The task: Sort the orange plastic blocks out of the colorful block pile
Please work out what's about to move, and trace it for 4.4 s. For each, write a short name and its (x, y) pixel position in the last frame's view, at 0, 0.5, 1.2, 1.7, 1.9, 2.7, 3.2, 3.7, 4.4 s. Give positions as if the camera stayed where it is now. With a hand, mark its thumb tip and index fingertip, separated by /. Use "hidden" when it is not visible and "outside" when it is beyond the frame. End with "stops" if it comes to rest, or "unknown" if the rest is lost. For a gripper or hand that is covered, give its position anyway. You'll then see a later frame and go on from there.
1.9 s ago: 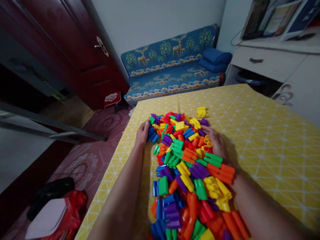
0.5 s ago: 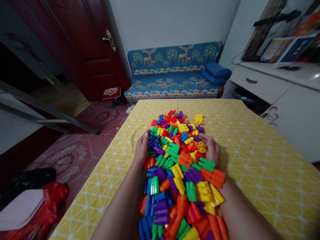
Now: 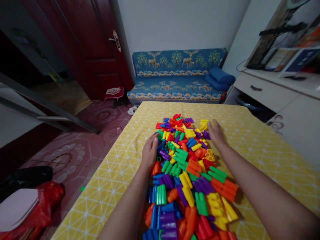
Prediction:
pile of colorful plastic blocks: (182, 177) (183, 184) (181, 196) (184, 202) (184, 202) (187, 179) (186, 197) (192, 218) (192, 218)
joined green plastic blocks: hidden hidden (166, 178) (166, 178) (166, 178) (166, 178) (160, 169) (156, 163) (170, 160)
joined green and orange blocks: hidden hidden hidden hidden hidden hidden hidden (194, 156) (212, 156)
left hand: (157, 138)/(159, 134) (157, 138)/(160, 134) (154, 137)/(158, 134) (145, 147)/(146, 140) (140, 221)/(140, 183) outside/(184, 220) (162, 156)/(159, 148) (163, 169)/(159, 162) (156, 160)/(152, 152)
right hand: (208, 122)/(211, 119) (233, 134)/(216, 131) (191, 149)/(194, 135) outside outside outside/(200, 221) (205, 159)/(205, 144) (197, 163)/(201, 150) (228, 161)/(225, 152)

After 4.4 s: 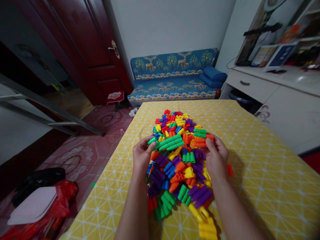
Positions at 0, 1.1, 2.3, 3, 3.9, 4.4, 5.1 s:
pile of colorful plastic blocks: (179, 163) (179, 163) (179, 163) (179, 163) (179, 163) (177, 163) (171, 161)
joined green plastic blocks: (167, 143) (163, 142) (163, 151) hidden (175, 145) (175, 145) hidden
joined green and orange blocks: (200, 138) (180, 155) (184, 149) (185, 146) (193, 151) (193, 151) hidden
left hand: (156, 143)/(153, 138) (168, 144)/(163, 140) (173, 145)/(174, 139) (178, 149)/(179, 145) (143, 139)/(142, 135) (147, 134)/(150, 131) (149, 130)/(152, 127)
right hand: (208, 138)/(208, 133) (185, 155)/(185, 134) (188, 147)/(188, 137) (187, 148)/(188, 137) (206, 140)/(201, 137) (212, 140)/(210, 133) (178, 134)/(179, 129)

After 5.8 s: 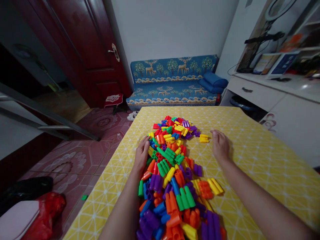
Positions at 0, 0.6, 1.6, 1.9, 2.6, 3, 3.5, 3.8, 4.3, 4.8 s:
pile of colorful plastic blocks: (171, 177) (168, 176) (167, 191) (168, 191) (162, 184) (160, 176) (159, 175) (158, 175) (165, 180) (165, 180)
left hand: (148, 141)/(151, 137) (148, 140)/(151, 137) (143, 141)/(149, 138) (142, 141)/(149, 138) (138, 145)/(143, 140) (141, 145)/(143, 141) (132, 142)/(138, 140) (140, 143)/(144, 141) (143, 144)/(145, 140) (144, 144)/(145, 140)
right hand: (214, 132)/(208, 131) (178, 126)/(172, 125) (218, 204)/(207, 173) outside/(214, 205) (194, 165)/(193, 144) (183, 141)/(178, 134) (201, 140)/(191, 138) (184, 142)/(178, 138) (193, 150)/(190, 146) (193, 166)/(190, 156)

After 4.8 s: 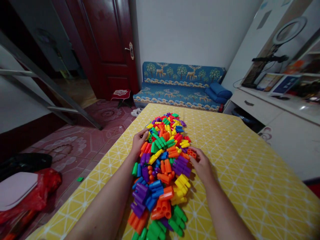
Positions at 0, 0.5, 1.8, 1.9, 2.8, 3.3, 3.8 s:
orange plastic block: (192, 153) (176, 155) (198, 130) (198, 130) (209, 120) stops
orange plastic block: (173, 152) (172, 152) (214, 141) (213, 140) (205, 126) stops
orange plastic block: hidden hidden (165, 135) (165, 135) (165, 135) (165, 137) (205, 144)
orange plastic block: hidden hidden (162, 129) (162, 129) (162, 129) (161, 135) (210, 139)
right hand: (191, 156)/(189, 148) (171, 158)/(174, 143) (202, 150)/(212, 139) (202, 149)/(213, 139) (202, 126)/(207, 122) (167, 141)/(155, 132) (207, 139)/(205, 136)

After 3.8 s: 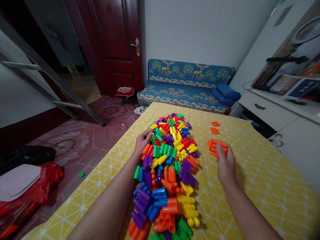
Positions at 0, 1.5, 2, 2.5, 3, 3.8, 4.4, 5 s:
orange plastic block: (214, 149) (211, 148) (211, 148) (211, 148) (210, 148) (228, 130) stops
orange plastic block: (220, 145) (225, 132) (216, 128) (208, 125) stops
left hand: (153, 132)/(154, 131) (153, 132)/(154, 131) (153, 132)/(154, 131) (153, 132)/(154, 131) (153, 132)/(154, 131) (153, 132)/(154, 131) (146, 128)/(151, 128) (155, 129)/(154, 125)
right hand: (216, 144)/(213, 141) (222, 130)/(222, 127) unknown

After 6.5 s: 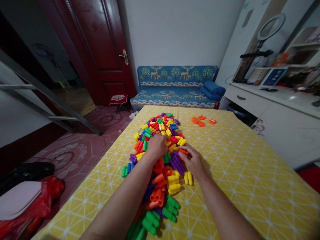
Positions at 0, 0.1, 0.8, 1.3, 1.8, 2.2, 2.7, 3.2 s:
red plastic block: (173, 140) (173, 140) (189, 148) (175, 153) (172, 158) stops
yellow plastic block: hidden hidden (176, 144) (180, 145) (192, 147) (190, 148) (189, 152) (198, 149)
left hand: (165, 146)/(168, 141) (165, 145)/(169, 141) (168, 141)/(170, 139) (173, 145)/(178, 143) (177, 149)/(171, 151) (178, 148)/(186, 144) (185, 147)/(191, 141) (168, 147)/(170, 143)
right hand: (180, 152)/(179, 148) (180, 152)/(179, 151) (187, 149)/(187, 142) (179, 153)/(182, 139) (192, 145)/(195, 145) (190, 146)/(191, 144) (182, 150)/(183, 142) (193, 146)/(194, 144)

